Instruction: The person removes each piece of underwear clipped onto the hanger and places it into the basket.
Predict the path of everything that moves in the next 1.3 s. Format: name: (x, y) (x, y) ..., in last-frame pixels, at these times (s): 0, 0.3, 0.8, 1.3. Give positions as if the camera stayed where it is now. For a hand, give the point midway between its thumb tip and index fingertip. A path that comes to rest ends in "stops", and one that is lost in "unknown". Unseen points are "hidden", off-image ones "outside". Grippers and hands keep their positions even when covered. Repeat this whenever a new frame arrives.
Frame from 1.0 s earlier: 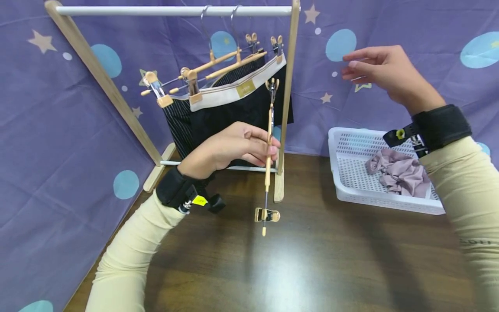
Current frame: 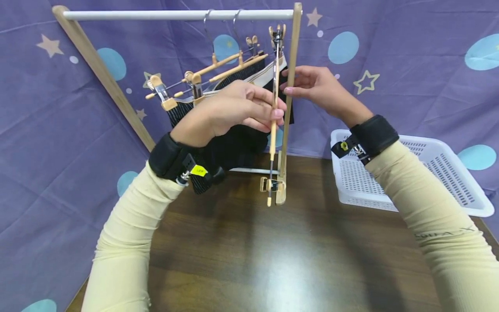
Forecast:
empty wooden clip hanger: hidden (272, 105) (262, 102) (251, 101)

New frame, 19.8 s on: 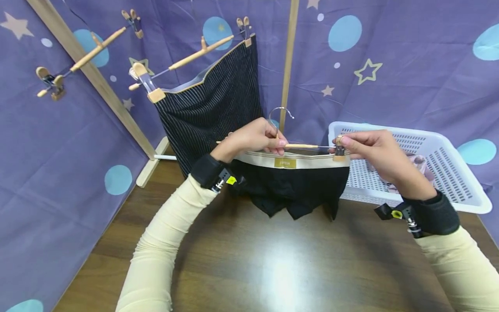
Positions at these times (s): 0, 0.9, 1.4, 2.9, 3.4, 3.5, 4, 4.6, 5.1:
right hand: (331, 140) (326, 140) (325, 143) (318, 147) (320, 146) stops

